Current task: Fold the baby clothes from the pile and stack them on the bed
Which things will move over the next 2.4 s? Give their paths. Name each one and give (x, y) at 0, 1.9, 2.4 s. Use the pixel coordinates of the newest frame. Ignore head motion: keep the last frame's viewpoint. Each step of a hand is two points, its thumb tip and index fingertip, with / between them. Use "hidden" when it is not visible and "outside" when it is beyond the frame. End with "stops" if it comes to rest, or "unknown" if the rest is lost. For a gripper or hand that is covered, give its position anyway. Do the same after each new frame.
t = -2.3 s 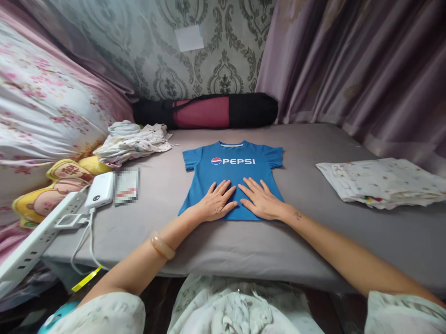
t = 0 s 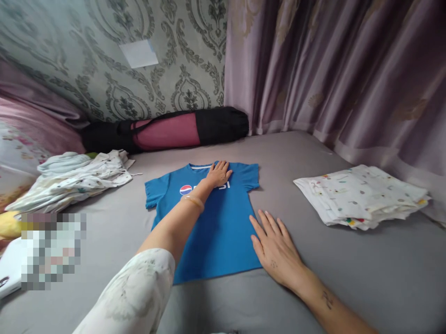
left hand: (231, 171)/(228, 163) (217, 169)/(216, 171) (217, 173)/(213, 166)
right hand: (256, 236)/(250, 217) (249, 258)/(236, 255) (244, 266)/(235, 270)

